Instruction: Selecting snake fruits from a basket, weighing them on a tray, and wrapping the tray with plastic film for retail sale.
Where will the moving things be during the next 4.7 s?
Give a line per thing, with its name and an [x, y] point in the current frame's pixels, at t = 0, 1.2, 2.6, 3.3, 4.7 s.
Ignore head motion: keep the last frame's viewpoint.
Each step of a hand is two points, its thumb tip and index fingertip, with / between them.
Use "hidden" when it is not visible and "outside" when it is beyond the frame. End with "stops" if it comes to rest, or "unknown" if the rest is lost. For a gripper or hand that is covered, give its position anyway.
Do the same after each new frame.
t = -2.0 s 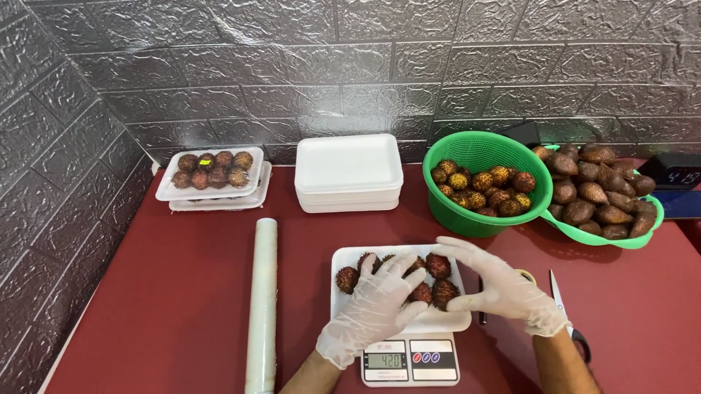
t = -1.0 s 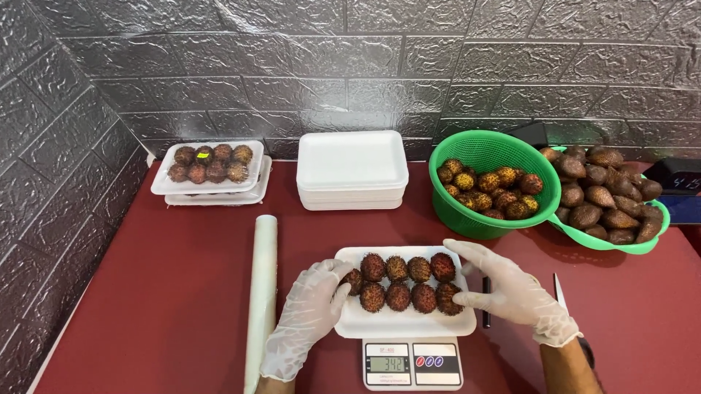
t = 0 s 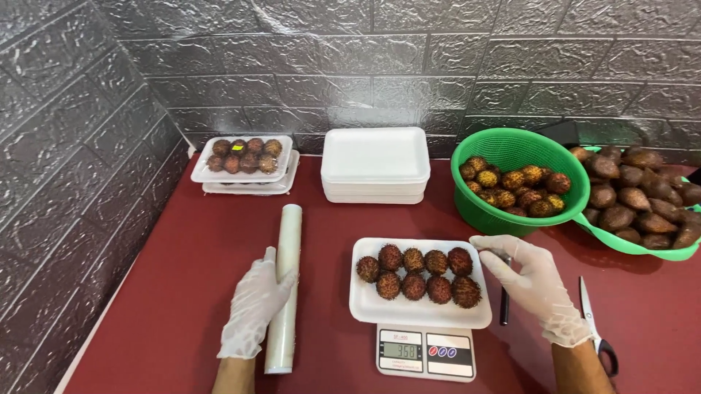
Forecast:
roll of plastic cling film: [286, 287] [323, 212] [362, 192] [369, 196] [385, 206]
left hand: [292, 271]/[268, 249] [316, 194]/[327, 182] [357, 179]/[361, 160] [366, 183]/[364, 160] [381, 191]/[378, 168]
right hand: [484, 255]/[473, 241] [354, 290]/[342, 251] [370, 294]/[359, 247] [371, 299]/[361, 241] [380, 270]/[373, 256]

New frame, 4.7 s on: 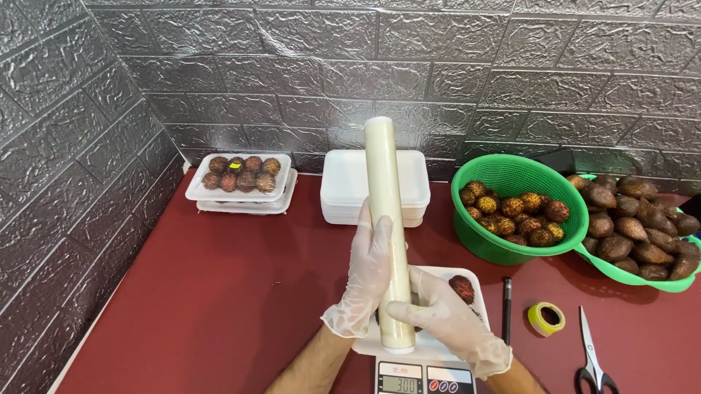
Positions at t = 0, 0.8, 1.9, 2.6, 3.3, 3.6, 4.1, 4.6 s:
roll of plastic cling film: [389, 234] [394, 237] [401, 243] [407, 245] [413, 253] [420, 256] [420, 259] [423, 262]
left hand: [384, 218]/[381, 193] [385, 220]/[376, 196] [391, 225]/[384, 199] [399, 228]/[389, 201] [407, 229]/[412, 198] [413, 235]/[405, 204] [411, 235]/[401, 202] [414, 237]/[411, 203]
right hand: [384, 303]/[375, 285] [387, 307]/[380, 242] [403, 287]/[401, 230] [398, 291]/[402, 224] [418, 292]/[417, 213] [405, 286]/[413, 212] [419, 281]/[411, 218] [428, 272]/[416, 219]

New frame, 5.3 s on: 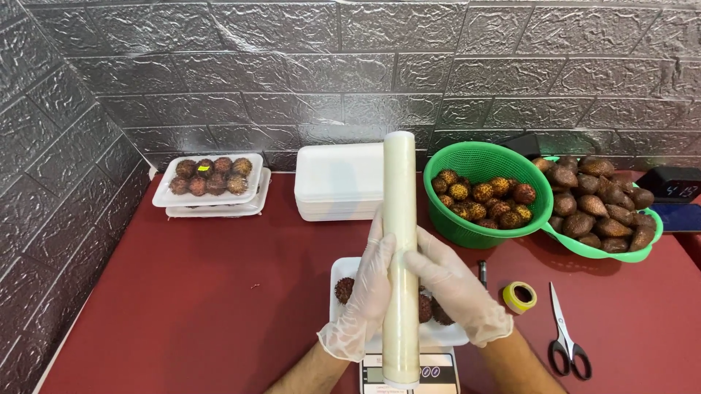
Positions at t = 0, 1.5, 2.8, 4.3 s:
roll of plastic cling film: [401, 259] [411, 267] [416, 272] [426, 279]
left hand: [389, 233]/[385, 202] [400, 242]/[394, 206] [404, 242]/[401, 206] [416, 253]/[407, 215]
right hand: [402, 252]/[384, 227] [404, 252]/[404, 193] [422, 250]/[409, 195] [443, 229]/[424, 191]

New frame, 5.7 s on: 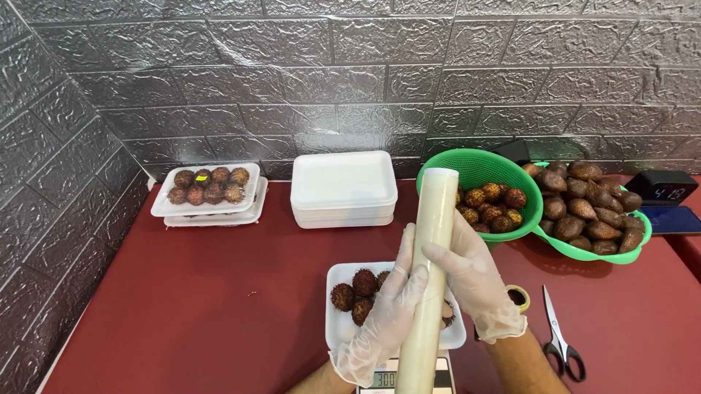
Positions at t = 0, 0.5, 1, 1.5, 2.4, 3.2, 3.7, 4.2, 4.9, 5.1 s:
roll of plastic cling film: [425, 295] [422, 292] [430, 298] [427, 294] [432, 300] [437, 303] [435, 301] [443, 304] stops
left hand: [423, 265]/[410, 226] [412, 259]/[407, 218] [431, 268]/[422, 224] [427, 259]/[415, 220] [431, 268]/[420, 229] [437, 273]/[428, 232] [434, 265]/[425, 229] [445, 279]/[438, 235] [446, 283]/[439, 239] [445, 284]/[439, 242]
right hand: [425, 244]/[422, 205] [436, 244]/[428, 191] [439, 232]/[431, 208] [444, 238]/[435, 193] [449, 231]/[438, 200] [460, 227]/[449, 193] [472, 223]/[452, 185] [466, 221]/[458, 190] [475, 216]/[462, 190] [474, 198]/[460, 184]

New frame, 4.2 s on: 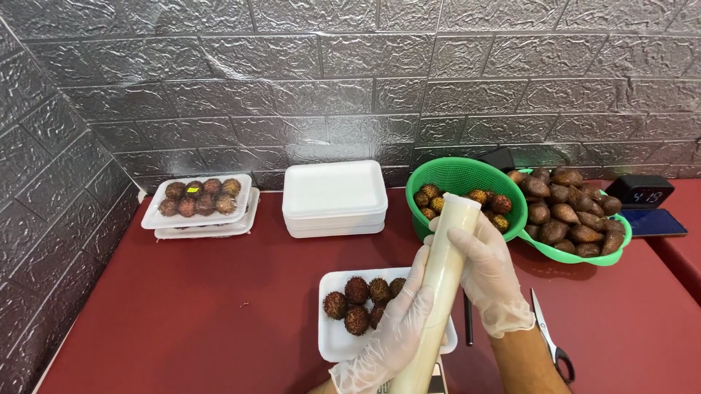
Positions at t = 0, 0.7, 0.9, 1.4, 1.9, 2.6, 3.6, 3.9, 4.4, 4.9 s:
left hand: [433, 285]/[425, 242] [434, 289]/[427, 246] [433, 290]/[427, 248] [434, 292]/[430, 250] [434, 292]/[429, 247] [436, 293]/[433, 250] [442, 301]/[440, 259] [438, 297]/[431, 253] stops
right hand: [452, 228]/[444, 198] [460, 222]/[448, 197] [458, 205]/[446, 192] [466, 219]/[453, 197] [482, 218]/[456, 187] [487, 214]/[459, 188] [479, 211]/[460, 200] [494, 210]/[459, 190] [475, 215]/[459, 199] [470, 216]/[458, 194]

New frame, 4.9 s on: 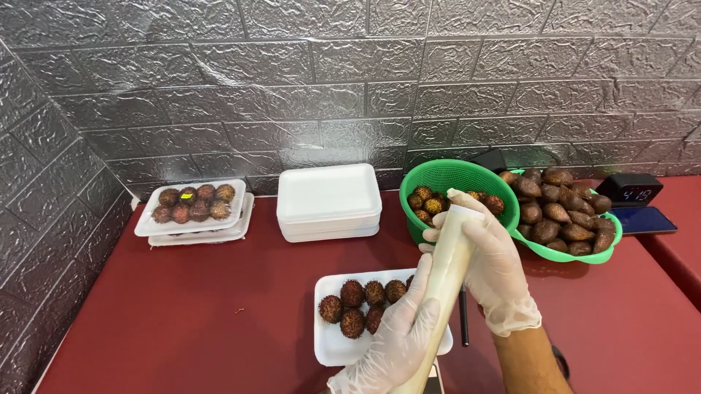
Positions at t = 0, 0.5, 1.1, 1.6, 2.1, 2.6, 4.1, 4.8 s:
roll of plastic cling film: [434, 314] [423, 311] [423, 311] [420, 309] [415, 306] [417, 307] [410, 303] [405, 296]
left hand: [433, 301]/[428, 259] [421, 292]/[415, 251] [423, 293]/[413, 251] [420, 292]/[409, 251] [417, 286]/[404, 243] [418, 288]/[405, 243] [408, 280]/[394, 239] [396, 279]/[384, 232]
right hand: [462, 217]/[450, 195] [455, 227]/[445, 193] [451, 233]/[440, 190] [429, 244]/[440, 189] [427, 253]/[431, 189] [433, 240]/[425, 196] [417, 261]/[414, 196] [407, 269]/[402, 195]

